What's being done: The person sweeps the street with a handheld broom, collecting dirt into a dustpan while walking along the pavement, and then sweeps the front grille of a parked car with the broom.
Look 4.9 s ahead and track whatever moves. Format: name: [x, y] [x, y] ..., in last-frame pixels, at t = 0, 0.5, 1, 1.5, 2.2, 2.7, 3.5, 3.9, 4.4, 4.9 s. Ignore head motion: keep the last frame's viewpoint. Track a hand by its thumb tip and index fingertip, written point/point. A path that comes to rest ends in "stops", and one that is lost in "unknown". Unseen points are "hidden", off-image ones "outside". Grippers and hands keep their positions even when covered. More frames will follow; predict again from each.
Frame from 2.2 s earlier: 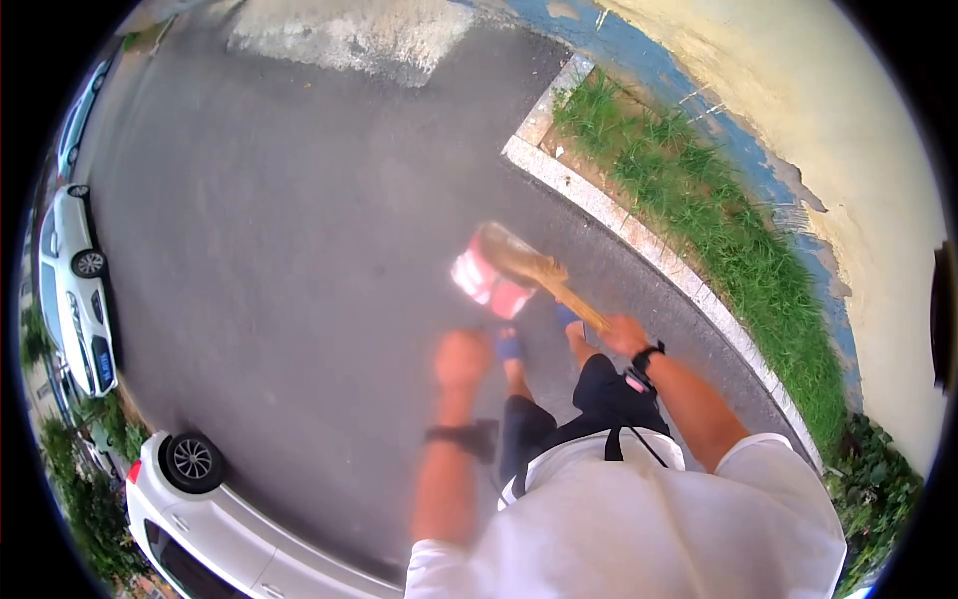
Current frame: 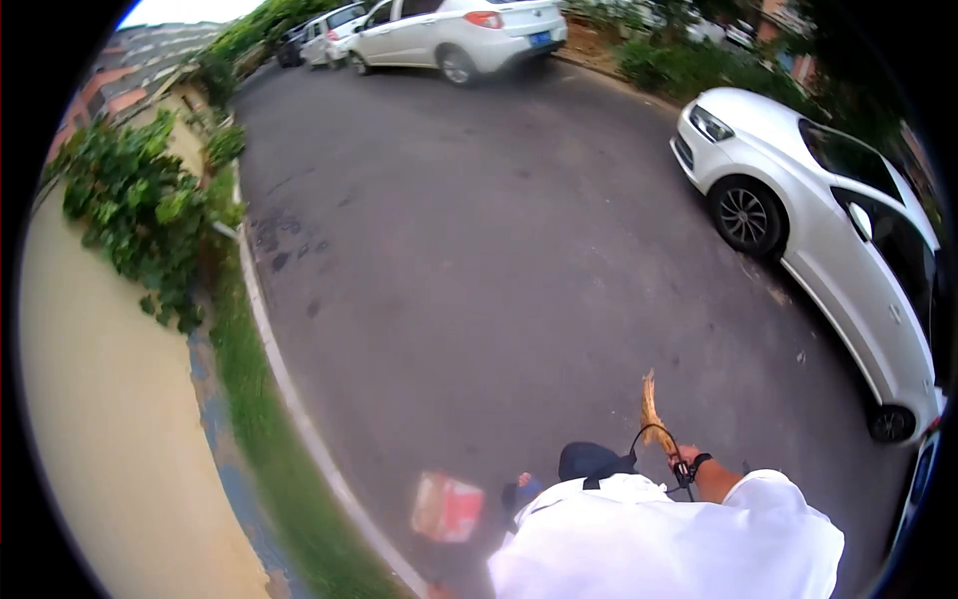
straw broom: [653, 416] [631, 399] [610, 328] [583, 335] [606, 202] [607, 164] [626, 107] [631, 78] [640, 83] [657, 80]
red and white long-handled dustpan: [446, 508] [422, 387] [417, 332] [422, 230] [471, 158] [504, 118] [539, 84] [551, 79] [571, 67] [590, 57]
left hand: [436, 598]/[433, 596] [385, 426]/[387, 428] [359, 335]/[362, 342] [367, 255]/[373, 260] [430, 160]/[434, 162] [473, 116]/[476, 118] [512, 80]/[511, 83] [530, 72]/[530, 73] [546, 57]/[543, 60] [568, 40]/[567, 40]
right hand: [665, 453]/[667, 458] [629, 430]/[628, 438] [613, 368]/[612, 376] [577, 356]/[581, 363] [616, 218]/[615, 220] [610, 169]/[612, 173] [632, 110]/[632, 112] [634, 80]/[634, 82] [639, 82]/[640, 83] [656, 81]/[655, 80]

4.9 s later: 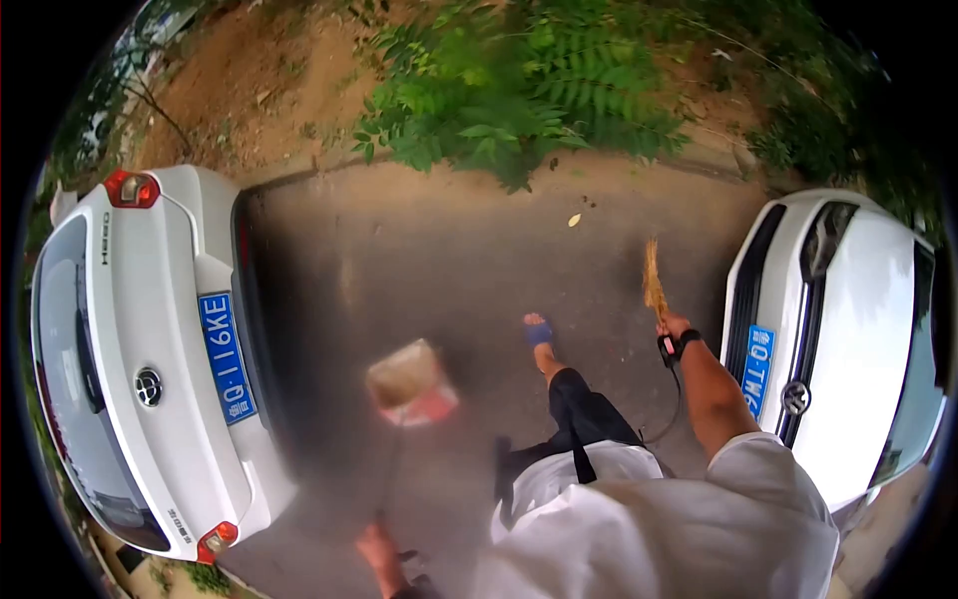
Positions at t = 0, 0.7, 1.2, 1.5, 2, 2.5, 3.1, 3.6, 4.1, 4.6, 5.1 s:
straw broom: [654, 288] [426, 205] [360, 211] [358, 191] [317, 214] [259, 192] [259, 186] [254, 189] [265, 197] [289, 234] [324, 261]
red and white long-handled dustpan: [412, 385] [316, 305] [280, 303] [277, 299] [297, 275] [303, 275] [303, 282] [301, 275] [283, 280] [268, 291] [262, 303]
left hand: [377, 521]/[382, 526] [296, 419]/[302, 439] [269, 385]/[272, 399] [264, 371]/[266, 385] [265, 370]/[264, 385] [263, 364]/[258, 376] [265, 366]/[271, 381] [266, 364]/[260, 375] [263, 365]/[263, 379] stops
right hand: [661, 312]/[661, 320] [456, 241]/[458, 242] [382, 235]/[387, 237] [383, 211]/[387, 203] [351, 219]/[349, 205] [285, 179]/[276, 182] [271, 166]/[273, 167] [267, 181]/[270, 182] [287, 167]/[284, 166] [315, 196]/[315, 193] [347, 255]/[343, 248]

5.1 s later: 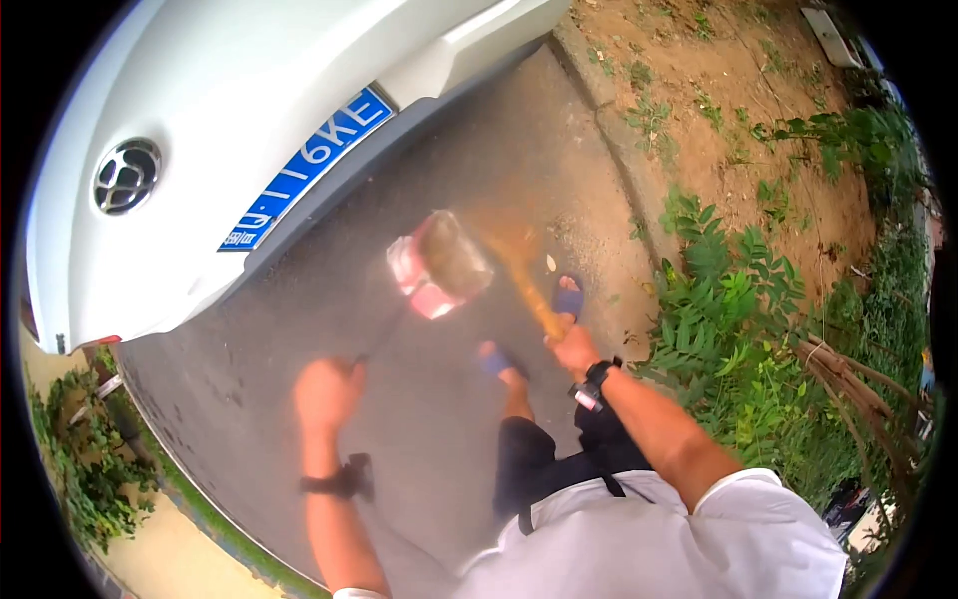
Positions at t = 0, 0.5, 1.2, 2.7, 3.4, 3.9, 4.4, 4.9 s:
straw broom: [524, 282] [601, 311] [572, 323] [467, 356] [508, 370] [442, 485] [399, 390] [421, 487]
red and white long-handled dustpan: [439, 267] [428, 323] [427, 344] [392, 362] [403, 453] [409, 506] [405, 520] [400, 536]
left hand: [363, 365]/[347, 380] [365, 412]/[352, 420] [370, 435]/[357, 443] [359, 444]/[351, 449] [407, 559]/[406, 566] [434, 566]/[436, 566] [441, 571]/[450, 572] [438, 571]/[445, 570]
right hand: [552, 336]/[553, 313] [610, 371]/[609, 365] [592, 401]/[601, 385] [528, 421]/[527, 405] [554, 419]/[554, 413] [485, 501]/[487, 499] [446, 414]/[447, 407] [473, 507]/[475, 492]

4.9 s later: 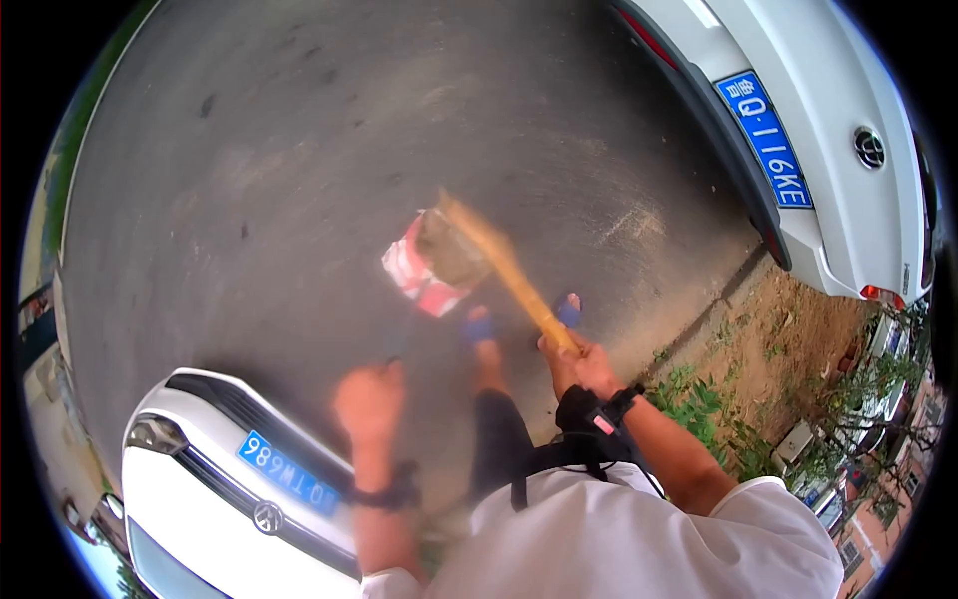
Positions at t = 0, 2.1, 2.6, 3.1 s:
straw broom: [506, 267] hidden hidden outside

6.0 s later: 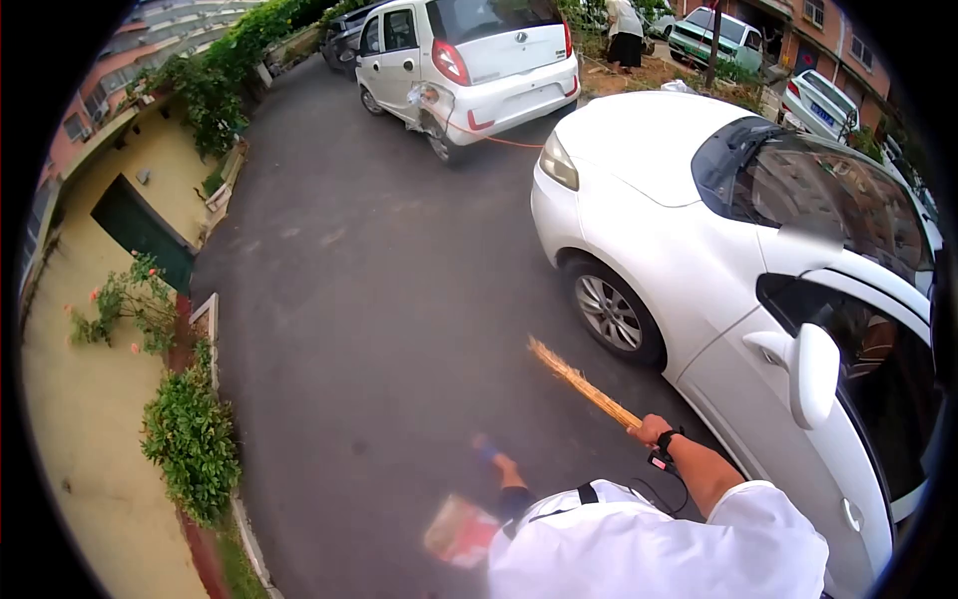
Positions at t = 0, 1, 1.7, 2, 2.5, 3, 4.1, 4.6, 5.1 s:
straw broom: [585, 388] [491, 277] [412, 187] [413, 187] [389, 167] [365, 159] [341, 166] [351, 169] [308, 171]
red and white long-handled dustpan: [461, 532] [347, 319] [326, 259] [315, 230] [312, 207] [314, 180] [297, 176] [266, 187] [246, 207]
left hand: outside/[431, 597] [304, 366]/[312, 368] [294, 287]/[295, 292] [285, 256]/[284, 260] [286, 223]/[284, 227] [297, 187]/[294, 194] [292, 180]/[292, 186] [257, 195]/[257, 201] [238, 211]/[237, 214]
right hand: [630, 434]/[645, 444] [508, 289]/[525, 293] [423, 190]/[425, 192] [421, 190]/[425, 193] [397, 166]/[399, 167] [374, 156]/[377, 157] [351, 155]/[354, 158] [356, 164]/[357, 165] [315, 164]/[316, 166]

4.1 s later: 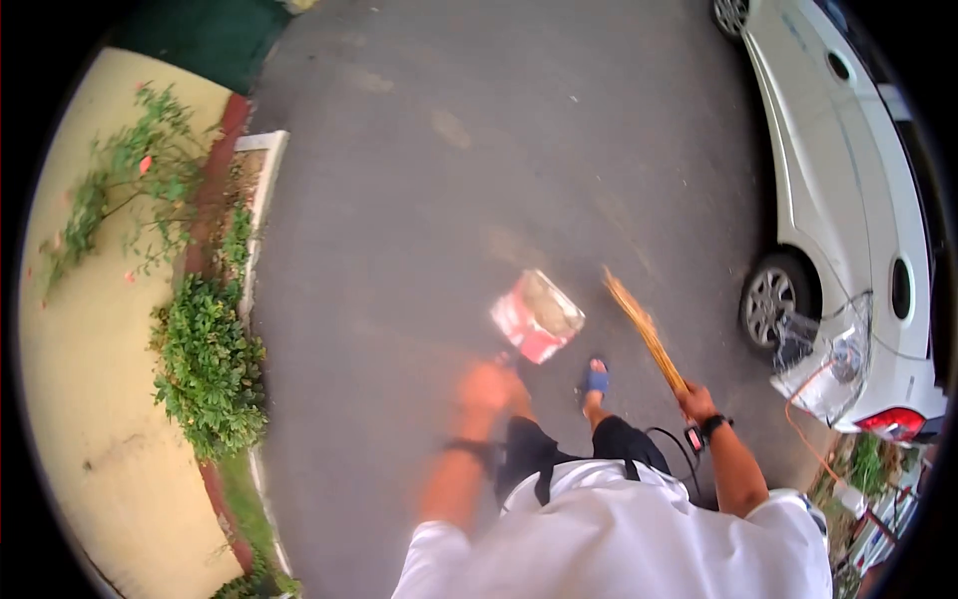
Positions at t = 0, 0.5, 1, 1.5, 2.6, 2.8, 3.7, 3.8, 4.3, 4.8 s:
straw broom: [647, 332] [650, 373] [575, 179] [528, 68] outside outside outside outside outside outside
red and white long-handled dustpan: [536, 317] [417, 299] [342, 208] [343, 153] outside outside outside outside stops
left hand: [513, 372]/[501, 379] [378, 355]/[375, 372] [306, 277]/[304, 297] [291, 208]/[291, 219] [323, 3]/[322, 9] [326, 8]/[323, 13] outside outside outside outside
right hand: [677, 392]/[674, 391] [660, 406]/[658, 413] [605, 218]/[605, 224] [553, 94]/[554, 101] outside outside outside outside outside outside

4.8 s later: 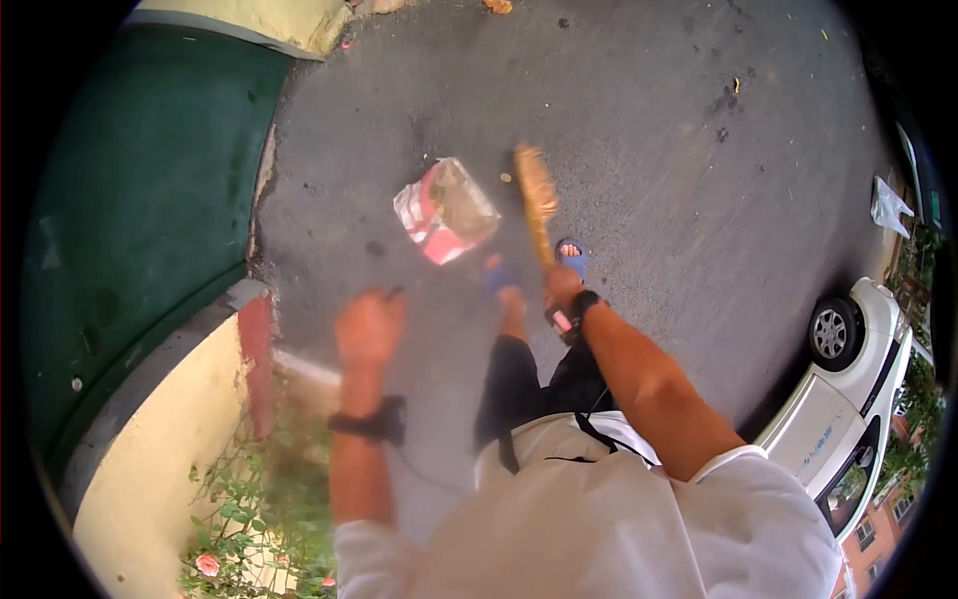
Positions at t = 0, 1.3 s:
straw broom: [539, 210] [600, 44]
red and white long-handled dustpan: [446, 211] [438, 61]
left hand: [398, 298]/[383, 307] [358, 152]/[339, 179]
right hand: [540, 279]/[552, 281] [646, 113]/[642, 108]

